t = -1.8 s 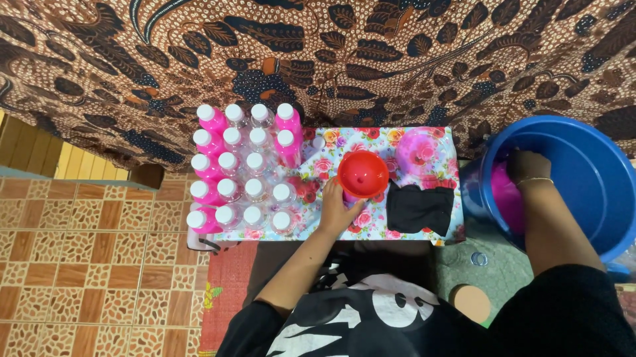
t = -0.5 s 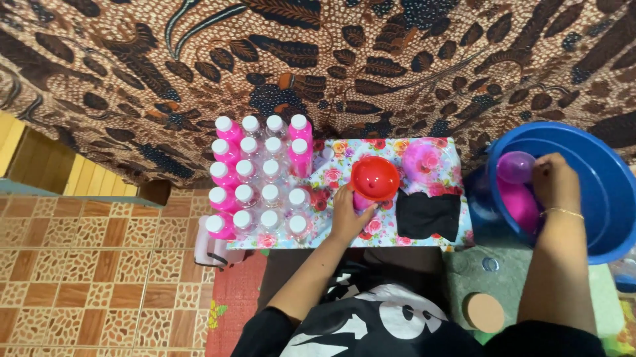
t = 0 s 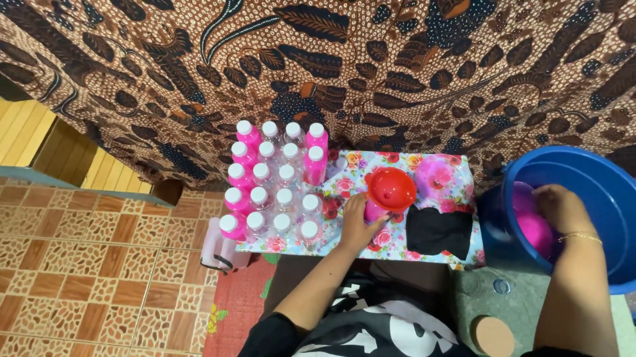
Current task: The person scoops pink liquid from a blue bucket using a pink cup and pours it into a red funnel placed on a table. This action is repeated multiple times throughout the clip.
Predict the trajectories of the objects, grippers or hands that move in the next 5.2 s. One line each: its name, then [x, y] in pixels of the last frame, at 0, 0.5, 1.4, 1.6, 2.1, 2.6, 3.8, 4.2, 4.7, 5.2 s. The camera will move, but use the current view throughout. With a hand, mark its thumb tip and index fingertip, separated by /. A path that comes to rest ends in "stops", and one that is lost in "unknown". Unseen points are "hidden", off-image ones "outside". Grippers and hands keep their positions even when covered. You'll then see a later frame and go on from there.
right hand: [540, 199]/[530, 198] [540, 193]/[532, 197] [535, 197]/[527, 205] [541, 195]/[532, 197] [541, 194]/[533, 196] [542, 199]/[533, 194] [551, 192]/[539, 193] [532, 198]/[520, 198] [533, 196]/[526, 196] [535, 204]/[530, 198]

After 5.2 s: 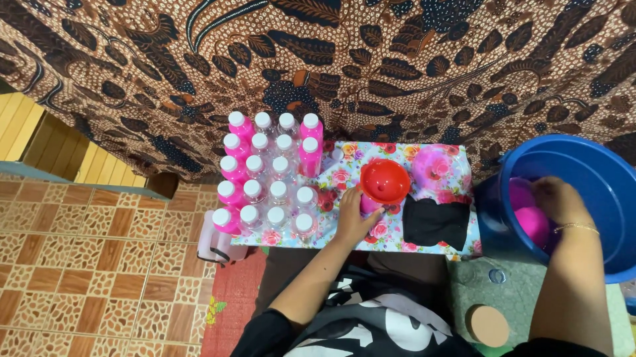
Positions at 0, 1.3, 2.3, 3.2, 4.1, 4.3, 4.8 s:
translucent pink plastic cup: [522, 192] [524, 187] [529, 184] [523, 185] [523, 162] [455, 155] [410, 155]
right hand: [534, 194]/[529, 188] [541, 183]/[530, 184] [546, 183]/[540, 183] [536, 184]/[531, 181] [547, 166]/[557, 169] [481, 163]/[490, 159] [432, 164]/[438, 168]

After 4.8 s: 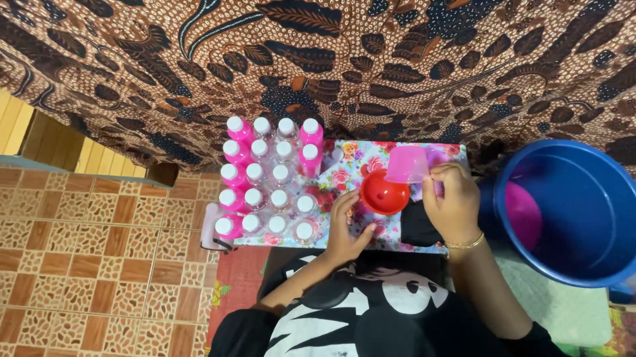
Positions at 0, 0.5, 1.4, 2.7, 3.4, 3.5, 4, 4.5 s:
translucent pink plastic cup: [407, 165] [408, 183] [408, 155] [412, 188] [399, 157] [406, 158] [420, 193] [427, 191]
left hand: [375, 224]/[358, 197] [364, 216]/[352, 198] [362, 217]/[352, 200] [363, 219]/[354, 202] [357, 218]/[347, 201] [358, 217]/[349, 201] [358, 217]/[349, 201] [355, 223]/[358, 214]
right hand: [430, 174]/[435, 179] [431, 190]/[434, 197] [432, 160]/[434, 168] [433, 185]/[438, 201] [426, 155]/[425, 168] [436, 159]/[436, 171] [444, 189]/[447, 202] [447, 178]/[465, 201]

